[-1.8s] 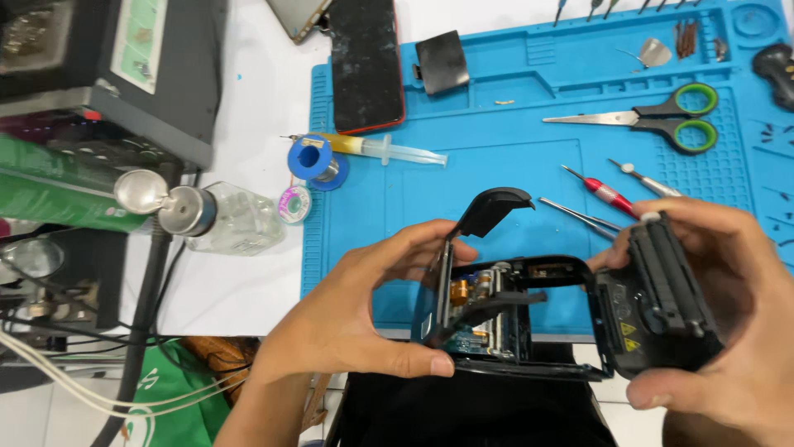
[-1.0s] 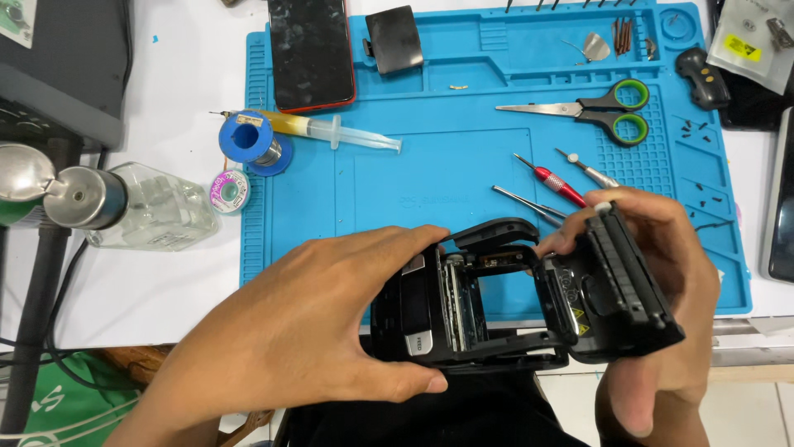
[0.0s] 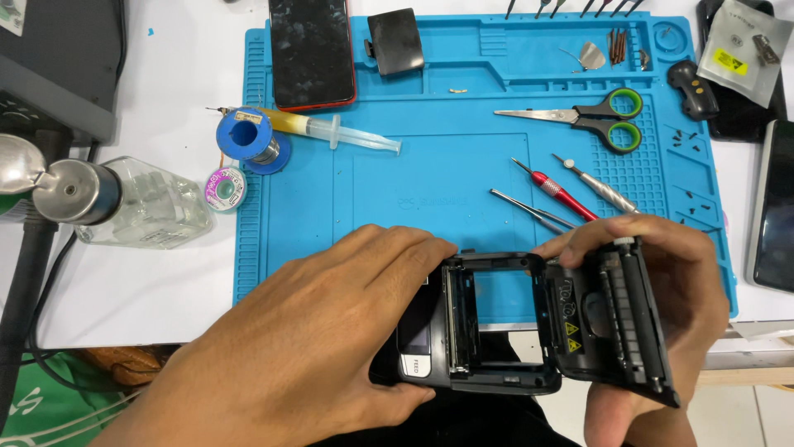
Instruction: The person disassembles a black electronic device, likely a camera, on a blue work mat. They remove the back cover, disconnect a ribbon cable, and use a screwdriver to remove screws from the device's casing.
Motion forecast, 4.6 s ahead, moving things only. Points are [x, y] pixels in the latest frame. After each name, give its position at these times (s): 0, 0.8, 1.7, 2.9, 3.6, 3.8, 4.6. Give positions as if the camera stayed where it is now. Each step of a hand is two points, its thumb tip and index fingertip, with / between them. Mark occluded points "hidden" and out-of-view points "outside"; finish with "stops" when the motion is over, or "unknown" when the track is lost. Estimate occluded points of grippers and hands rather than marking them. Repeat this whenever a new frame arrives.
black portable thermal printer: [509, 320] [466, 279] [476, 276] [460, 262] [454, 260] [464, 256] [446, 264]
left hand: [422, 396]/[450, 254] [397, 331]/[426, 231] [417, 264]/[442, 233] [387, 299]/[406, 176] [375, 290]/[403, 178] [365, 287]/[407, 177] [347, 311]/[385, 192]
right hand: [594, 440]/[621, 224] [503, 342]/[546, 231] [519, 350]/[565, 275] [504, 343]/[565, 232] [505, 341]/[561, 220] [596, 361]/[667, 237] [736, 231]/[733, 224]

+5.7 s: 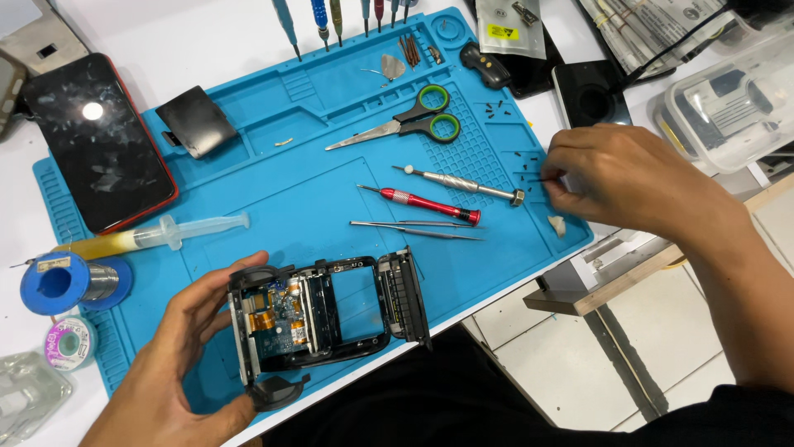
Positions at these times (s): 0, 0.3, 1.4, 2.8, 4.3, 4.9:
black portable thermal printer: [329, 317] [330, 318] [328, 322] [309, 339] [319, 335] [325, 323]
tiny black screw: [543, 179] [531, 181] [469, 191] [336, 215] hidden hidden
left hand: [268, 387]/[243, 273] [267, 386]/[247, 271] [294, 400]/[261, 258] [210, 303]/[205, 319] [317, 409]/[270, 285] [309, 391]/[260, 250]
right hand: [557, 185]/[553, 184] [554, 184]/[566, 189] [473, 193]/[481, 198] [362, 211]/[350, 216] [329, 258]/[327, 253] [362, 217]/[367, 216]

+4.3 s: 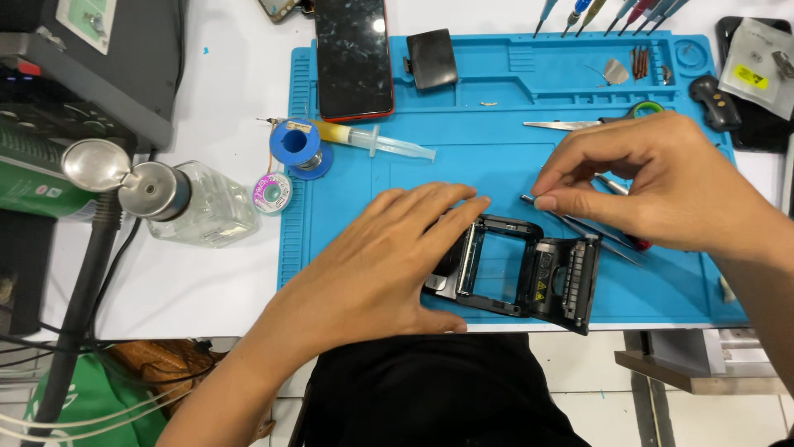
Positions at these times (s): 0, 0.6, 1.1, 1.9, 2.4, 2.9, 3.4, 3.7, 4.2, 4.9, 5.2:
left hand: [465, 329]/[484, 206] [465, 311]/[475, 175] [465, 309]/[471, 197] [463, 312]/[472, 200] [463, 312]/[468, 200] [463, 312]/[470, 200] [463, 312]/[470, 201] [462, 311]/[470, 199] [461, 310]/[479, 201] [465, 312]/[485, 203] [466, 324]/[484, 199]
right hand: [541, 205]/[537, 202] [610, 178]/[612, 180] [530, 225]/[529, 238] [523, 226]/[532, 234] [523, 235]/[549, 239] [537, 227]/[546, 234] [516, 235]/[538, 229] [549, 212]/[534, 210] [566, 173]/[566, 158] [571, 194]/[568, 175] [571, 197]/[571, 176]

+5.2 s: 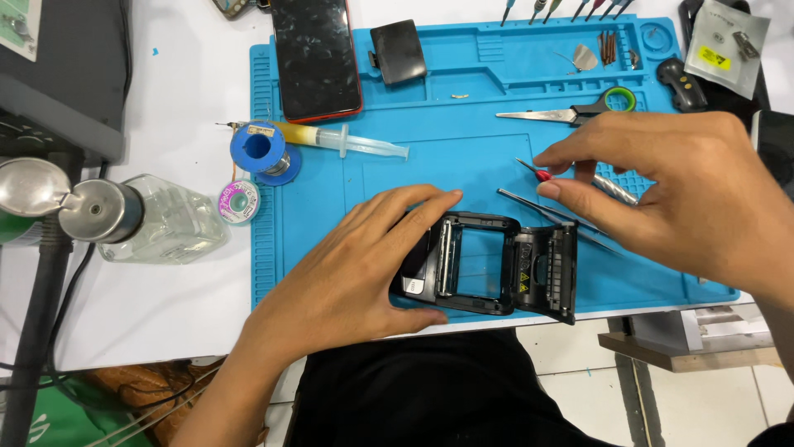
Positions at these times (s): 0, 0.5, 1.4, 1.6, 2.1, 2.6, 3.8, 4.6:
black portable thermal printer: [479, 264] [471, 263] [471, 263] [471, 263] [471, 263] [472, 265] [466, 264] [462, 266]
left hand: [445, 324]/[455, 195] [344, 251]/[355, 230] [343, 221]/[347, 236] [338, 231]/[339, 242] [511, 335]/[500, 333] [458, 316]/[461, 279] [434, 298]/[444, 285] [426, 291]/[436, 282]
right hand: [543, 189]/[542, 167] [606, 189]/[605, 146] [577, 247]/[566, 183] [577, 249]/[550, 213] [563, 345]/[521, 334] [521, 297]/[508, 290] [498, 288]/[496, 299] [493, 299]/[492, 306]

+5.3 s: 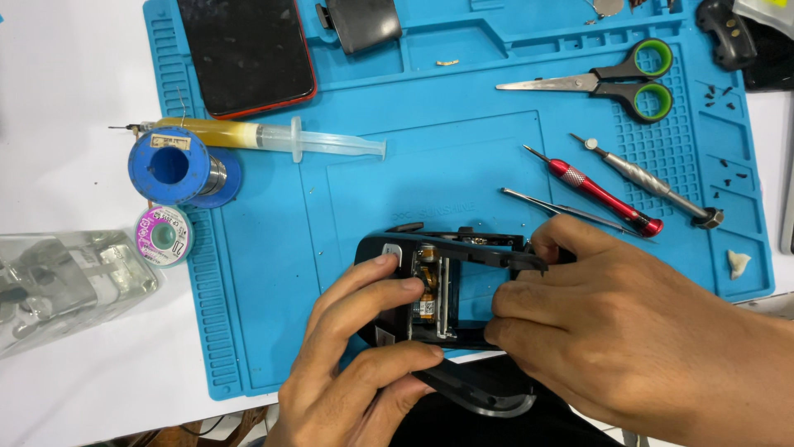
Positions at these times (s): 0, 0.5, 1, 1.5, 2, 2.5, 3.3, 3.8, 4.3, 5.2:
black portable thermal printer: [462, 298] [463, 298] [483, 302] [475, 320] [458, 324] [453, 326] [454, 323] [461, 317] [464, 313] [466, 309]
left hand: [430, 386]/[440, 356] [430, 383]/[441, 354] [434, 383]/[445, 354] [458, 398]/[461, 361] [401, 397]/[354, 265] [389, 375]/[366, 256] [392, 383]/[396, 261] [391, 375]/[402, 265] [390, 371]/[403, 263] [389, 373]/[409, 268]
right hand: [499, 345]/[495, 352] [506, 349]/[491, 343] [570, 359]/[530, 317] [501, 407]/[454, 282] [513, 378]/[454, 259] [509, 379]/[461, 259] [501, 382]/[455, 246] [501, 379]/[462, 228] [505, 374]/[465, 223] [506, 377]/[493, 220]

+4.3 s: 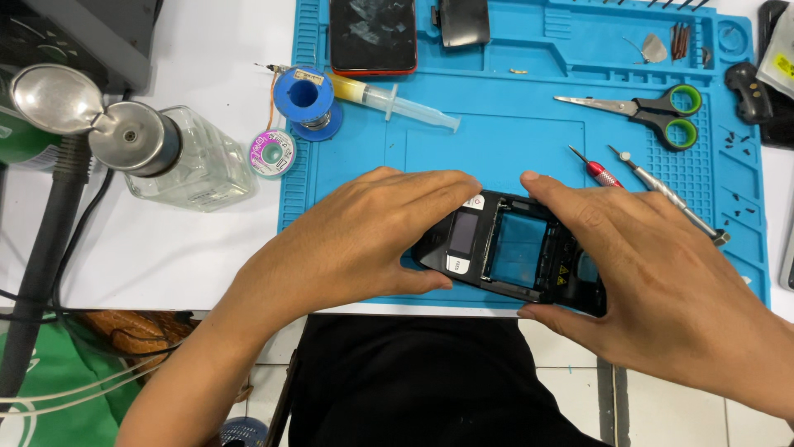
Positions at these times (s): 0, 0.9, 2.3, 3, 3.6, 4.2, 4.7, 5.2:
black portable thermal printer: [515, 251] [516, 250] [519, 251] [526, 245] [533, 244] [531, 247] stops
left hand: [444, 289]/[479, 194] [443, 290]/[484, 198] [448, 288]/[484, 195] [450, 277]/[477, 161] [445, 275]/[487, 174] [445, 276]/[491, 183] stops
right hand: [534, 321]/[530, 178] [535, 323]/[549, 185] [542, 319]/[553, 197] [617, 218]/[578, 142] [599, 238]/[568, 184] [563, 310]/[561, 196] [555, 316]/[573, 163] [567, 320]/[584, 167]

